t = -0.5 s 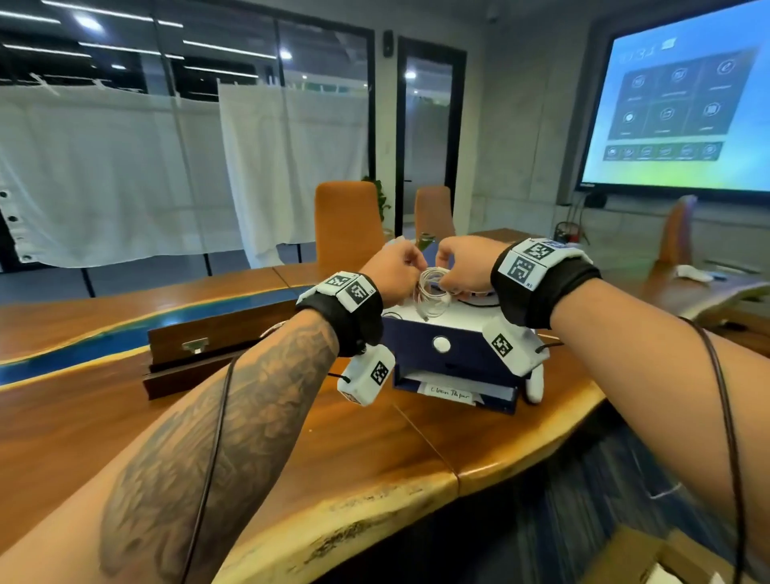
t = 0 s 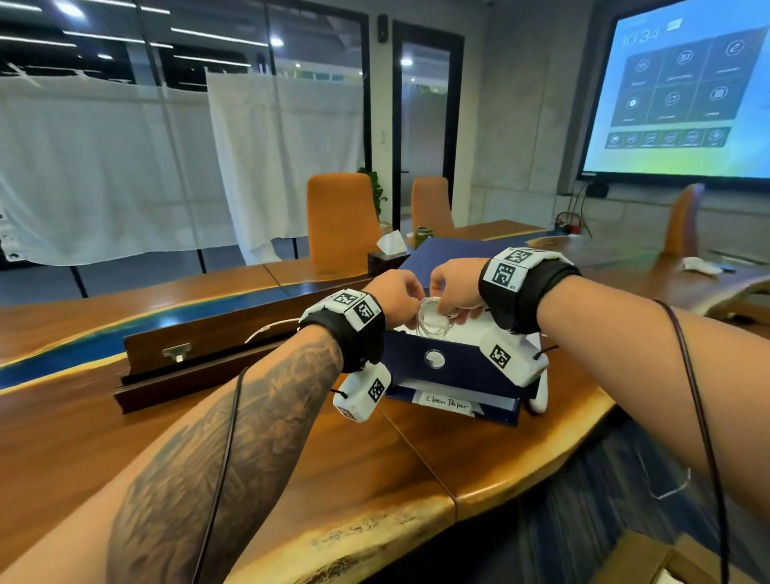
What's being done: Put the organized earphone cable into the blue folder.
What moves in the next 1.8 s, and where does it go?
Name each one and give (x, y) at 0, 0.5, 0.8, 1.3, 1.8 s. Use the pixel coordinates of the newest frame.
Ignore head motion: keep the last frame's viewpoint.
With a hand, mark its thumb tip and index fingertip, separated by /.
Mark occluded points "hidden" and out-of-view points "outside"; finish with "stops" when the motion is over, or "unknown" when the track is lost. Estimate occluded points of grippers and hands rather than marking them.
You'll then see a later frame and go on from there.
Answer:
coiled white earphone cable: (432, 317) (437, 336) hidden hidden hidden
dark blue file box drawer: (440, 356) (440, 356) (442, 356) (455, 318) (456, 308)
left hand: (412, 305)/(421, 303) (418, 315)/(425, 316) (419, 342)/(427, 309) (438, 304)/(431, 281) (438, 295)/(427, 283)
right hand: (446, 310)/(439, 304) (432, 307)/(452, 313) (447, 346)/(454, 308) (460, 307)/(475, 292) (464, 293)/(475, 285)

